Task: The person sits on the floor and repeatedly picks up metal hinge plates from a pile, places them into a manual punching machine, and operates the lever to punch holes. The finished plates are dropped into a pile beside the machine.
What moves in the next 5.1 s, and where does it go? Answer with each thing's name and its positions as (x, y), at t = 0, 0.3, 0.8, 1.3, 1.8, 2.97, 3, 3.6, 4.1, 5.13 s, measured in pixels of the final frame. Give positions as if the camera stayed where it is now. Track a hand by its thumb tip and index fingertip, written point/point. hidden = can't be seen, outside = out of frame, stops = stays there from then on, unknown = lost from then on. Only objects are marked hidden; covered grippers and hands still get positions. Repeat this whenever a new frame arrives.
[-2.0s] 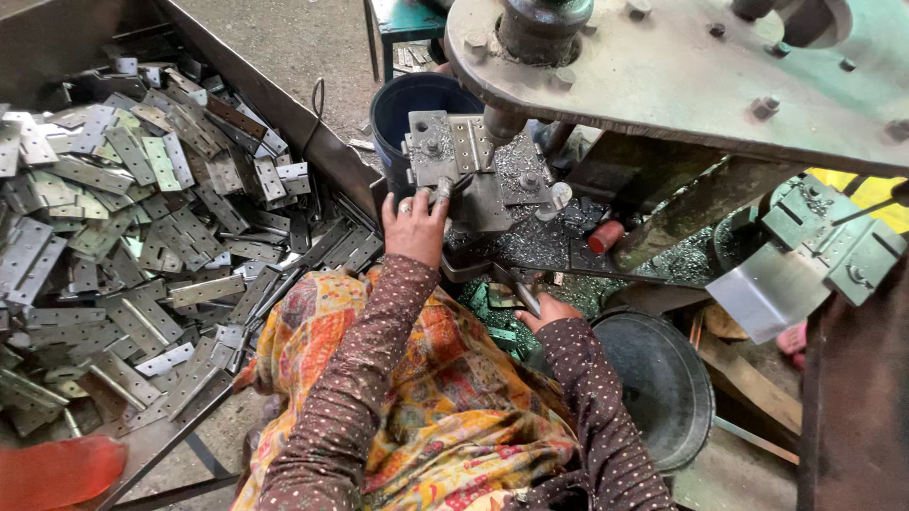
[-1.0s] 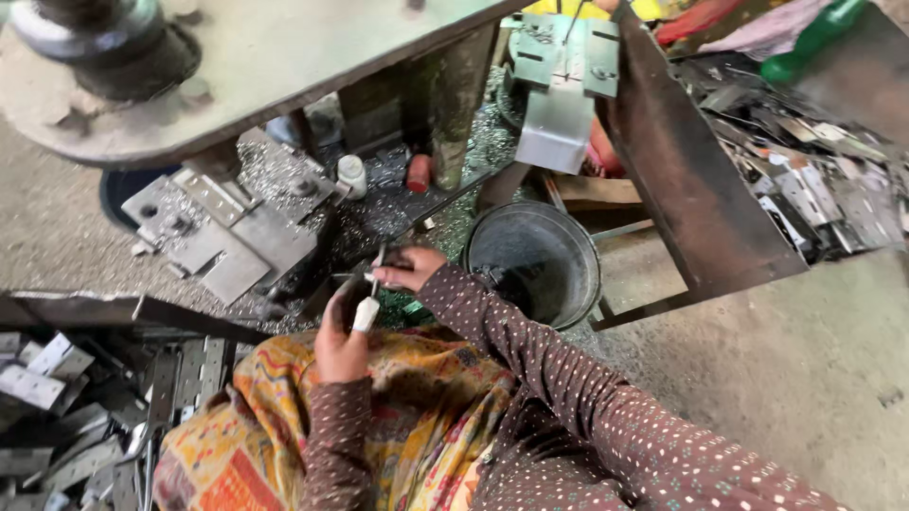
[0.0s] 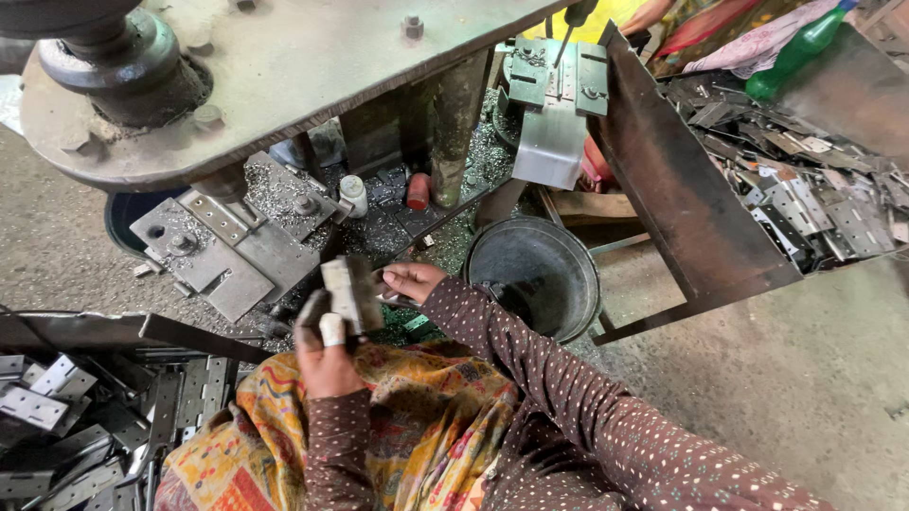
steel hinge with holes: (352, 294) (288, 277) (280, 274) (278, 252) (267, 249) (260, 242) (260, 239) (255, 241) (252, 239) (231, 225)
bent metal machine lever: (392, 297) (373, 294) (371, 297) (384, 301) stops
left hand: (335, 320)/(322, 300) (288, 306)/(264, 293) (326, 320)/(268, 318) (298, 275)/(281, 260) (289, 271)/(278, 263) (293, 265)/(281, 261) (293, 265)/(282, 263) (298, 272)/(289, 272) (297, 272)/(292, 276) (279, 250)/(276, 257)
right hand: (389, 280)/(380, 278) (386, 294)/(382, 275) (389, 309)/(398, 292) (404, 322)/(417, 301) (413, 325)/(421, 299) (412, 321)/(423, 299) stops

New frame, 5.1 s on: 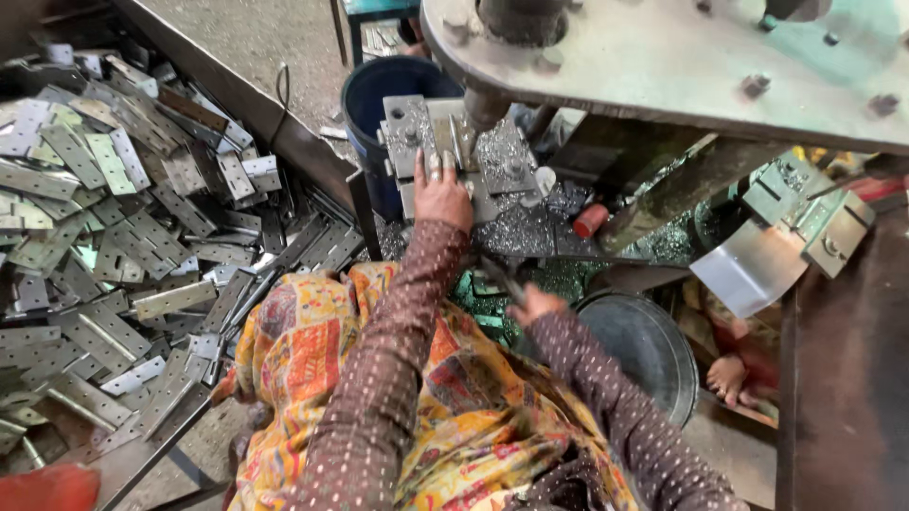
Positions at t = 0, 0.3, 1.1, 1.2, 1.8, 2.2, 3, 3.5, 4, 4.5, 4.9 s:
steel hinge with holes: (450, 142) (456, 129) (478, 223) (482, 219) (436, 175) (472, 197) (454, 153) (455, 145) (451, 124) (446, 133) (446, 133)
left hand: (465, 184)/(455, 188) (470, 170)/(458, 173) (499, 237)/(485, 225) (489, 224)/(472, 214) (443, 201)/(415, 178) (490, 229)/(465, 205) (468, 192)/(463, 196) (469, 183)/(458, 194) (461, 180)/(457, 188) (406, 220)/(392, 209) (140, 342)/(88, 344)
right hand: (508, 310)/(528, 303) (510, 317)/(527, 311) (507, 297)/(525, 283) (507, 299)/(524, 286) (508, 298)/(531, 294) (509, 300)/(534, 293) (516, 310)/(533, 306) (512, 308)/(537, 299) (514, 302)/(538, 294) (520, 312)/(542, 309) (523, 298)/(550, 287)

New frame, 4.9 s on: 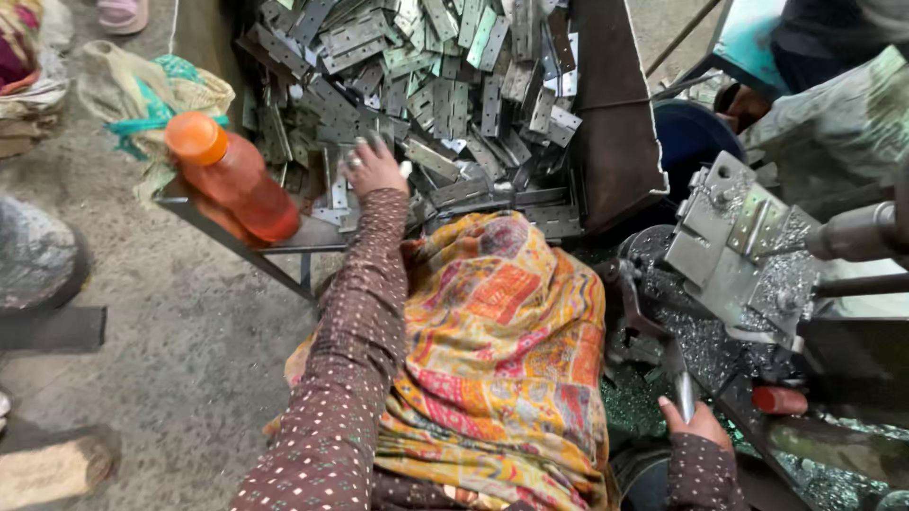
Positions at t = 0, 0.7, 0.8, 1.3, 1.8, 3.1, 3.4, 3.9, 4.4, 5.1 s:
steel hinge with holes: hidden (457, 138) (542, 146) (717, 292) (716, 264) (722, 253) (742, 231) (749, 221) (720, 286) (696, 273)
bent metal machine lever: (673, 362) (676, 375) (679, 372) (678, 379) (640, 377) (648, 380) (640, 381) (645, 372) (677, 376) (670, 382)
left hand: (394, 161)/(372, 134) (477, 166)/(440, 130) (549, 187)/(520, 135) (718, 348)/(718, 308) (710, 301)/(703, 288) (714, 289)/(695, 293) (720, 279)/(702, 281) (741, 267)/(720, 264) (714, 332)/(714, 317) (714, 303)/(740, 283)
right hand: (662, 400)/(689, 414) (660, 403)/(681, 420) (659, 399)/(683, 415) (657, 398)/(686, 415) (630, 395)/(642, 410) (632, 394)/(649, 406) (624, 399)/(645, 411) (630, 393)/(646, 405) (666, 390)/(685, 407) (657, 397)/(676, 412)

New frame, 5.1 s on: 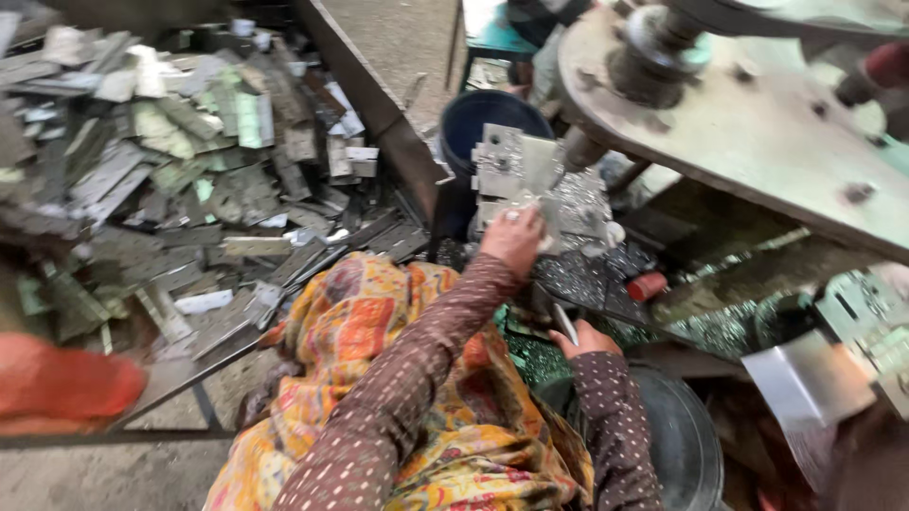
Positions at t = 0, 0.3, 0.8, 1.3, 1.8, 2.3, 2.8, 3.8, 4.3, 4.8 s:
steel hinge with holes: (523, 216) (535, 217) (541, 196) (542, 197) (539, 195) (537, 178) (541, 168) (539, 150) stops
steel hinge with holes: hidden hidden hidden hidden hidden hidden hidden hidden (275, 235) (540, 218)
left hand: (533, 234)/(541, 208) (532, 240)/(511, 209) (545, 220)/(530, 205) (537, 234)/(523, 239) (535, 232)/(526, 232) (537, 221)/(527, 225) (545, 218)/(525, 228) (187, 307)/(108, 301) (284, 253)/(246, 224) (536, 247)/(531, 217)

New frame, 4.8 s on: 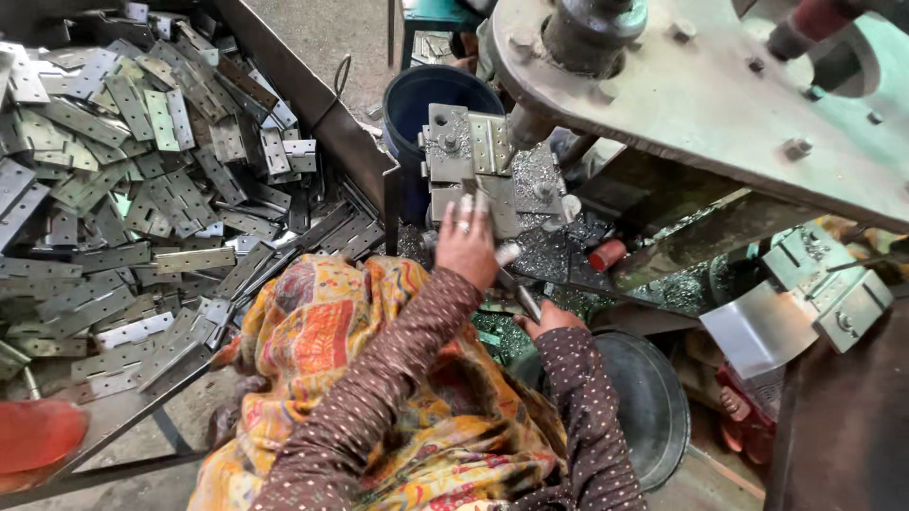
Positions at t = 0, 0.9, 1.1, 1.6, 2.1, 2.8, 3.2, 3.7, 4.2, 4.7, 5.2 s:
steel hinge with holes: (493, 206) (490, 174) (490, 171) (486, 150) (487, 139) (512, 242) (490, 204) (474, 183) (498, 190) stops
bent metal machine lever: (520, 292) (518, 290) (507, 310) (507, 309) (507, 310) (521, 300) (514, 293) (518, 293) (520, 294) (510, 301) (509, 303)
left hand: (491, 236)/(484, 206) (493, 206)/(484, 196) (493, 198)/(486, 185) (489, 190)/(479, 188) (487, 179)/(479, 184) (512, 268)/(510, 250) (496, 202)/(487, 198) (471, 208)/(446, 173) (495, 223)/(485, 222) (496, 219)/(485, 214) (491, 221)/(484, 222)
right hand: (515, 317)/(542, 313) (517, 324)/(538, 323) (505, 333)/(525, 328) (505, 335)/(524, 334) (508, 333)/(526, 336) (516, 319)/(540, 315) (512, 319)/(536, 315) (513, 320)/(539, 320) (515, 318)/(541, 315) (509, 330)/(531, 332) (504, 333)/(522, 331)

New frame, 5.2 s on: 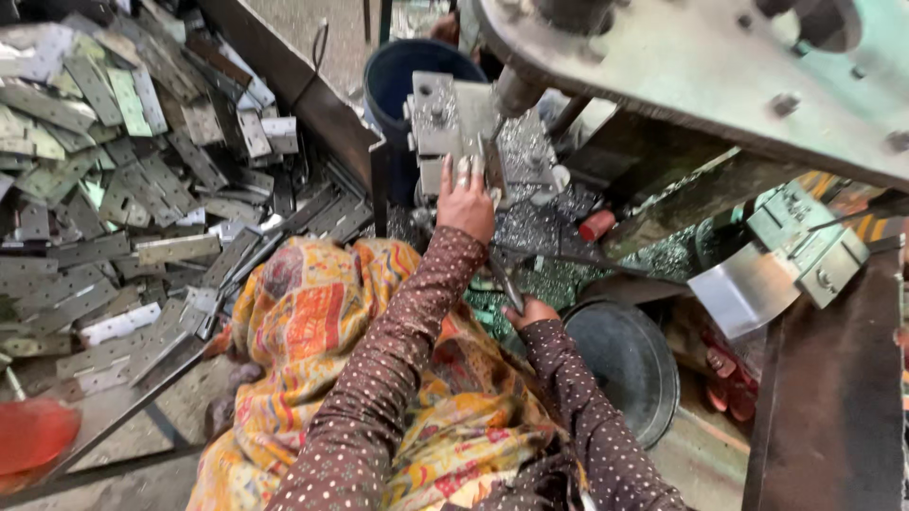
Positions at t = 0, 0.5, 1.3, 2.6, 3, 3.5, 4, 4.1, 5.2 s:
steel hinge with holes: (486, 162) (486, 163) (485, 135) (485, 117) stops
steel hinge with holes: hidden hidden hidden hidden (197, 235) (210, 231) (459, 162) (468, 166) (555, 269)
bent metal machine lever: (506, 281) (505, 293) (517, 268) (523, 257) (517, 261) (524, 270) (515, 272) (514, 274) (552, 305)
left hand: (485, 196)/(478, 198) (483, 200)/(476, 201) (485, 180)/(479, 185) (199, 240)/(188, 221) (194, 241)/(205, 225) (198, 240)/(197, 220) (436, 171)/(455, 142) (438, 179)/(454, 153) (523, 273)/(532, 263)
right hand: (502, 310)/(519, 308) (497, 319)/(515, 318) (515, 298)/(539, 294) (534, 290)/(561, 290) (531, 296)/(557, 300) (524, 303)/(545, 297) (512, 300)/(537, 299) (513, 300)/(537, 300) (559, 280)/(558, 257)

